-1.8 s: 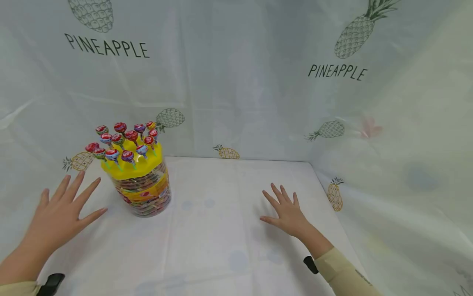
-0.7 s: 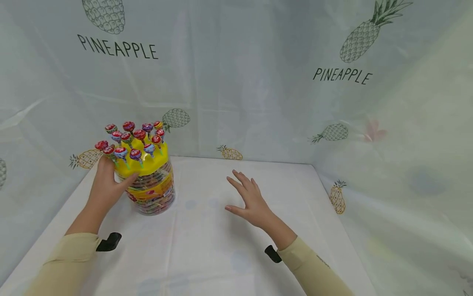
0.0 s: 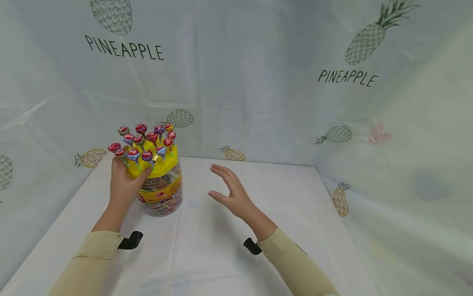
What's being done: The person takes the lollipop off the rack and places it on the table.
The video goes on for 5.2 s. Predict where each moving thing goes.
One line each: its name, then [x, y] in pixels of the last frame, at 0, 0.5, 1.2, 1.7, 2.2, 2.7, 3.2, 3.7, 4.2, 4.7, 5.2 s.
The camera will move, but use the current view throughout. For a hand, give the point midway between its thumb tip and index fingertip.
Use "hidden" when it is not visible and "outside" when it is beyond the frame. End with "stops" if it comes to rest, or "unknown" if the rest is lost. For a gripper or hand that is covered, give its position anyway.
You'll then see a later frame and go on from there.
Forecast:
clear lollipop tub with yellow rack lid: [157, 182] [174, 187] stops
orange lollipop with green stick: [169, 128] [169, 128] [194, 137] [195, 137] [213, 131] [226, 157] [224, 182] [222, 194] [220, 198] stops
left hand: [135, 157] [155, 162] stops
right hand: [209, 181] [209, 158] [195, 142] [195, 142] [211, 134] [225, 160] [223, 185] [221, 197] [218, 202] stops

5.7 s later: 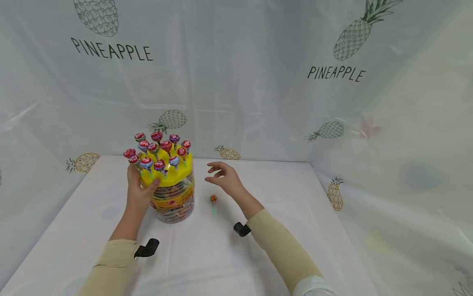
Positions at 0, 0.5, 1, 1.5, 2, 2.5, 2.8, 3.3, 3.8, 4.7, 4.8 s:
blue lollipop with yellow stick: [186, 145] [186, 145] [186, 145] [188, 146] [200, 147] [208, 162] [212, 171] [218, 185] [221, 196] stops
right hand: [206, 172] [193, 152] [184, 150] [183, 149] [198, 148] [207, 163] [210, 173] [217, 187] [219, 199] [218, 203] [218, 203]

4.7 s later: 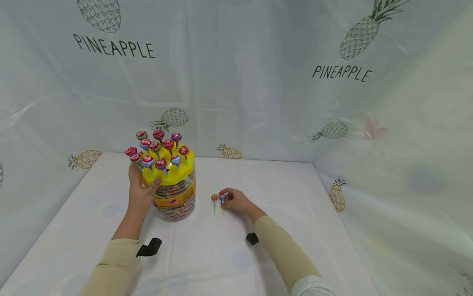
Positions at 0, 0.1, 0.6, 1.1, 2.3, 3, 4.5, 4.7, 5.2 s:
red-orange lollipop with green stick: [184, 150] [184, 150] [184, 150] [184, 150] [184, 150] [187, 150] [234, 189] [233, 191] [231, 196]
left hand: [148, 163] [148, 163] [149, 168] [151, 175] [156, 176] stops
right hand: [220, 202] [220, 202] [220, 202] [220, 202] [198, 160] [186, 159] [233, 192] [233, 194] [231, 199]

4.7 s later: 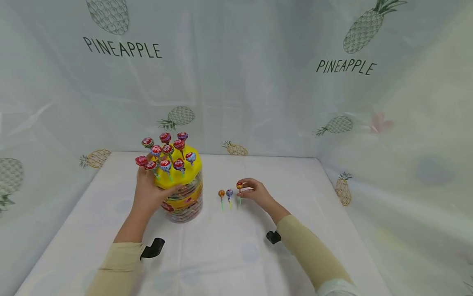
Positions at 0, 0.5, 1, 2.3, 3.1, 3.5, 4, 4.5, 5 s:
purple lollipop with yellow stick: [183, 136] [183, 136] [183, 136] [183, 136] [183, 136] [183, 136] [182, 138] [183, 138] [199, 133]
right hand: [239, 190] [237, 195] [236, 197] [235, 196] [215, 156] [198, 145] [183, 138] [181, 137] [198, 131]

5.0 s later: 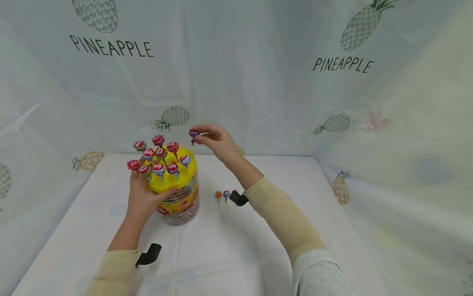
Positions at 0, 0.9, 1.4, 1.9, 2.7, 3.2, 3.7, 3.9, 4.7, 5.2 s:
purple lollipop with yellow stick: [194, 134] [226, 167] [239, 187] [243, 192] stops
right hand: [193, 133] [227, 168] [239, 189] [243, 195] [241, 195] [242, 195] [237, 173] [230, 164] [188, 150] [173, 154]

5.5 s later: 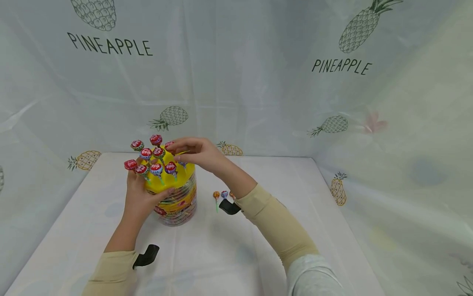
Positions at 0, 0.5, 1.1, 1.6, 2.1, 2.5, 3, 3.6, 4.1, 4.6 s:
red lollipop with red stick: [170, 146] [181, 134] [218, 144] [232, 168] [240, 184] [246, 190] [247, 194] stops
right hand: [170, 154] [182, 139] [217, 145] [231, 169] [239, 185] [244, 191] [244, 196] [243, 196] [243, 195] [234, 170]

